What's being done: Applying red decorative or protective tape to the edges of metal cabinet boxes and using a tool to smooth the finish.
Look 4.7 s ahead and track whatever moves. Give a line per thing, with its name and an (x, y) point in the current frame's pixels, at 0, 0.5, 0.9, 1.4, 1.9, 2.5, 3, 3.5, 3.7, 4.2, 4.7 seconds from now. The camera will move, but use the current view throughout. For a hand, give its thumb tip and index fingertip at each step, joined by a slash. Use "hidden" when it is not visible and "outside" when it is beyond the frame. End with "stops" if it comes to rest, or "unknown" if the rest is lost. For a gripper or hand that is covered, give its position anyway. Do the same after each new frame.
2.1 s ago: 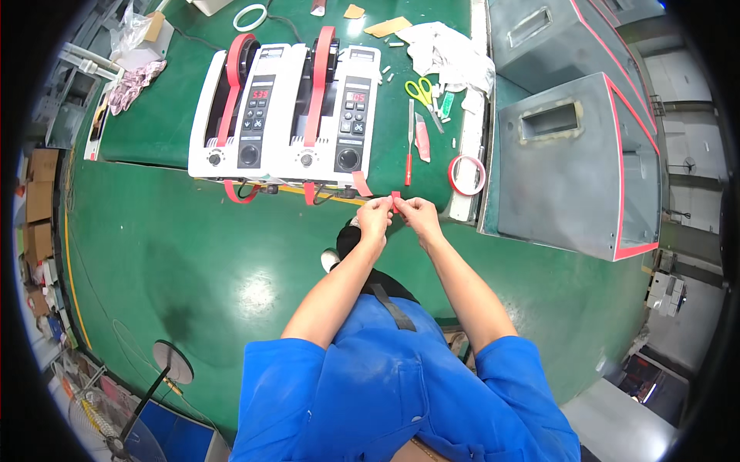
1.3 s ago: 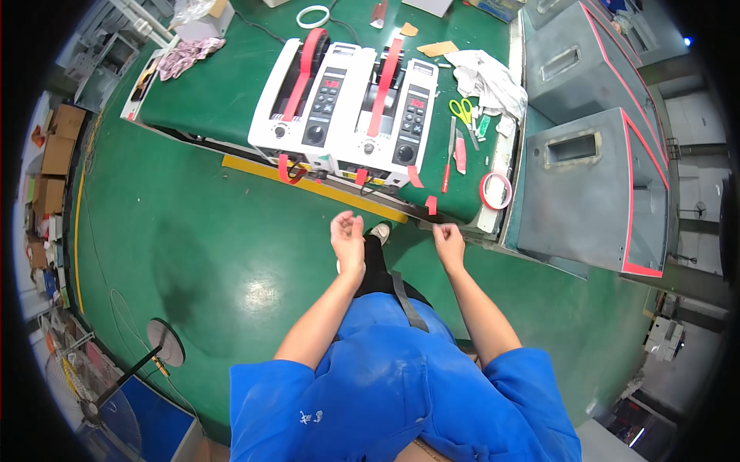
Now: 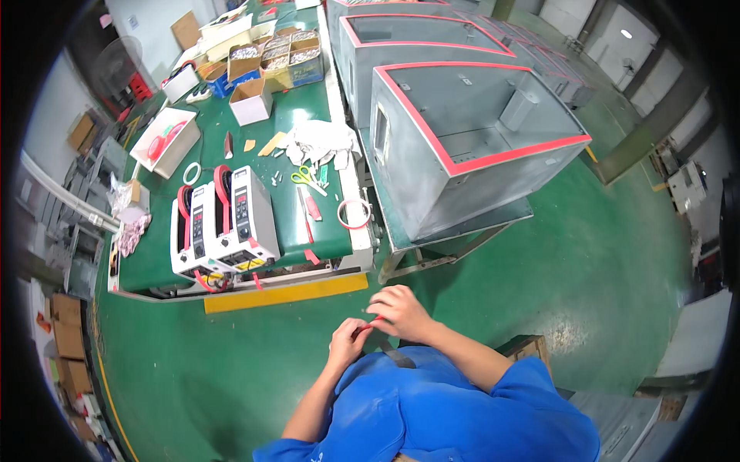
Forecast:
long red tape strip: (372, 323) (488, 284) (521, 260) (423, 255) (295, 277) (295, 271) (308, 275) (419, 286) (486, 288) (602, 200) (609, 99)
left hand: (370, 330)/(367, 326) (462, 302)/(462, 293) (457, 289)/(456, 288) (359, 292)/(358, 291) (277, 285)/(274, 276) (274, 256)/(278, 257) (291, 270)/(293, 271) (360, 302)/(357, 302) (414, 296)/(412, 293) (530, 223)/(531, 217) (565, 128)/(562, 123)
right hand: (376, 324)/(373, 310) (502, 283)/(500, 280) (524, 269)/(523, 268) (470, 252)/(472, 247) (384, 275)/(385, 274) (383, 275)/(384, 274) (392, 276)/(394, 276) (460, 300)/(460, 300) (505, 305)/(504, 305) (595, 225)/(595, 225) (591, 120)/(590, 119)

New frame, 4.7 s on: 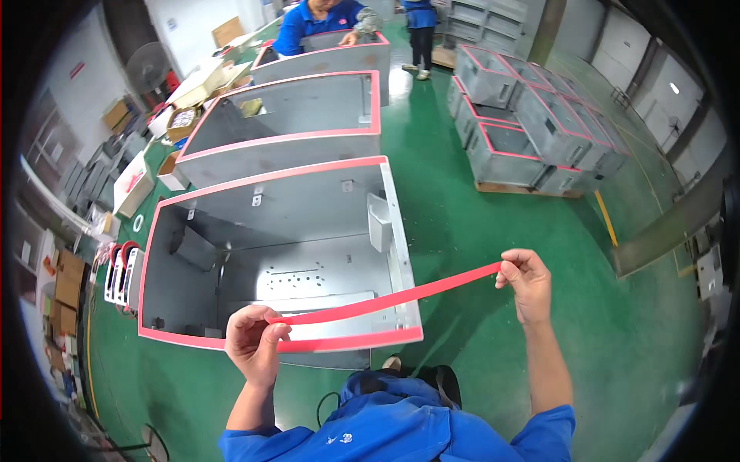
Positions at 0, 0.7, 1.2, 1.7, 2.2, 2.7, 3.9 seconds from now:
long red tape strip: (393, 299) (368, 229) (389, 235) stops
left hand: (280, 323)/(269, 316) (332, 364)/(331, 371) (391, 361)/(392, 368) (405, 365)/(406, 371) (400, 367)/(401, 373) stops
right hand: (505, 264)/(505, 259) (390, 146)/(391, 145) (377, 162)/(375, 161) stops

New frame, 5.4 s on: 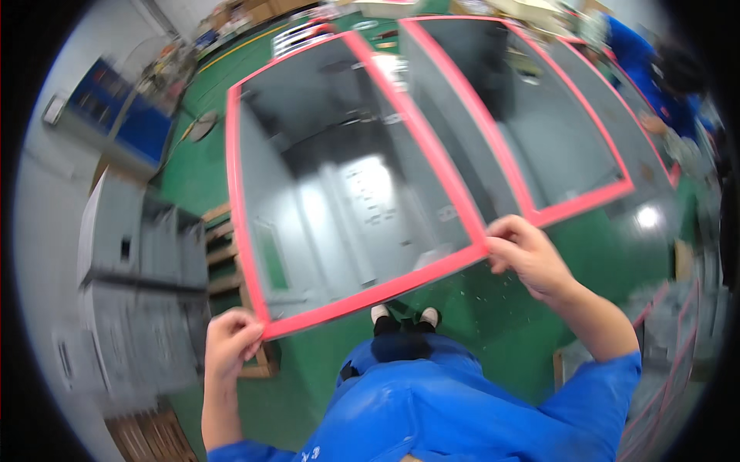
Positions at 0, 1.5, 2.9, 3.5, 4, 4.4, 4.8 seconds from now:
long red tape strip: (376, 295) (375, 293) (405, 281) (420, 287) (417, 291) (410, 291) (380, 297)
left hand: (257, 326)/(253, 331) (276, 320)/(273, 322) (260, 317)/(256, 303) (271, 318)/(257, 291) (267, 320)/(257, 298) (268, 318)/(265, 301) (275, 329)/(276, 311)
right hand: (490, 241)/(487, 236) (508, 227)/(509, 226) (510, 228)/(512, 226) (516, 229)/(517, 227) (514, 230)/(515, 228) (512, 231)/(514, 228) (508, 234)/(509, 230)

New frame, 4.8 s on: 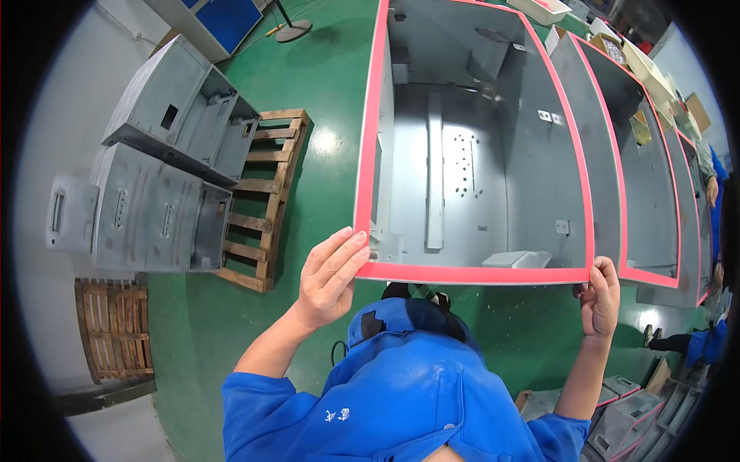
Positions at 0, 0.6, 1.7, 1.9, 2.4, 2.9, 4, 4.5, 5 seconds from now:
long red tape strip: (480, 275) (484, 274) (477, 281) (481, 278) (489, 276) (496, 273) stops
left hand: (345, 266)/(364, 248) (324, 264)/(338, 253) (460, 230)/(483, 237) (511, 250)/(521, 253) (374, 268)/(413, 280) (348, 259)/(355, 268) (348, 255)/(350, 259) stops
right hand: (594, 268)/(594, 265) (587, 271)/(585, 266) (598, 275)/(588, 275) (597, 276)/(592, 273) (584, 283)/(582, 268) (585, 275)/(585, 273) stops

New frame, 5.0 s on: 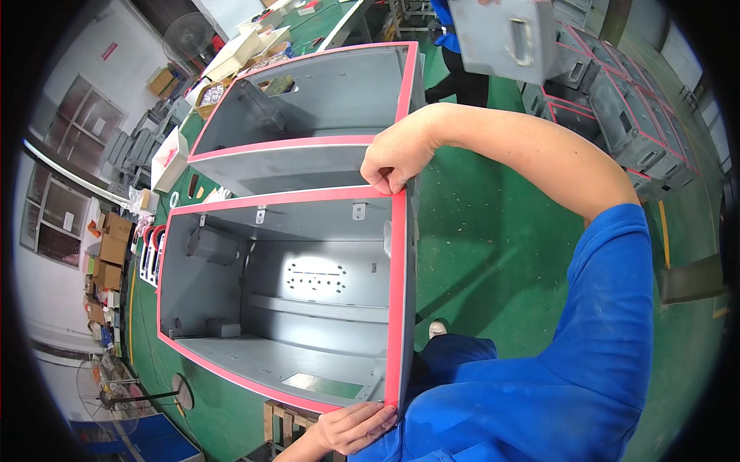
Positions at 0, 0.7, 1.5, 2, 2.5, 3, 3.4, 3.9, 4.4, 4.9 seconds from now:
long red tape strip: (397, 291) (397, 293) (402, 306) (417, 283) (398, 323) (399, 321) (398, 323) (396, 310) (399, 319) (410, 311)
left hand: (386, 417)/(386, 418) (386, 417)/(388, 417) (389, 416)/(394, 409) (354, 359)/(364, 330) (395, 312)/(411, 286) (399, 313)/(411, 287) (373, 319)/(373, 287) (392, 427)/(404, 407) (398, 428)/(405, 412) (270, 402)/(261, 392)
right hand: (399, 191)/(396, 190) (400, 190)/(396, 187) (396, 175)/(403, 177) (415, 163)/(414, 167) (455, 246)/(445, 242) (425, 278)/(394, 264) (415, 304)/(387, 285) (418, 352)/(394, 339) (432, 246)/(401, 219) (375, 446)/(399, 417)

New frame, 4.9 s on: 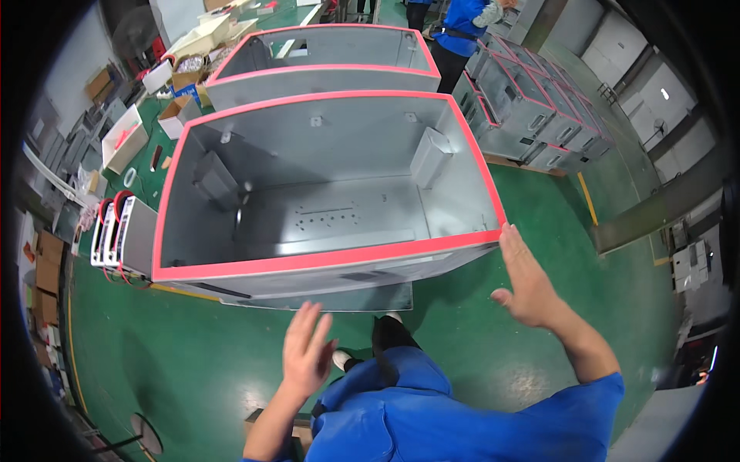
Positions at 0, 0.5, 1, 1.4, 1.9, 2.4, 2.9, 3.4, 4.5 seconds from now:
gray metal cabinet box with red-taped rim: (327, 196) (334, 208) (316, 208) (264, 191) (204, 191) (206, 195) (206, 197) (231, 197) (196, 239)
metal file with red handle: hidden hidden hidden (123, 211) (161, 233) (158, 234) (164, 244) (169, 249) (192, 259)
left hand: (328, 341)/(328, 315) (164, 284)/(138, 267) (148, 259)/(146, 239) (145, 275)/(157, 234) (175, 245)/(171, 239) (190, 241)/(185, 230) (171, 259)/(169, 251) (178, 264)/(180, 258) (217, 278)/(222, 277)
right hand: (491, 294)/(506, 236) (428, 105)/(447, 91) (496, 211)/(498, 191) (521, 245)/(538, 225) (218, 256)/(253, 232) (227, 252)/(261, 241) (227, 253)/(259, 244) (182, 270)/(205, 275) (215, 299)/(236, 309)

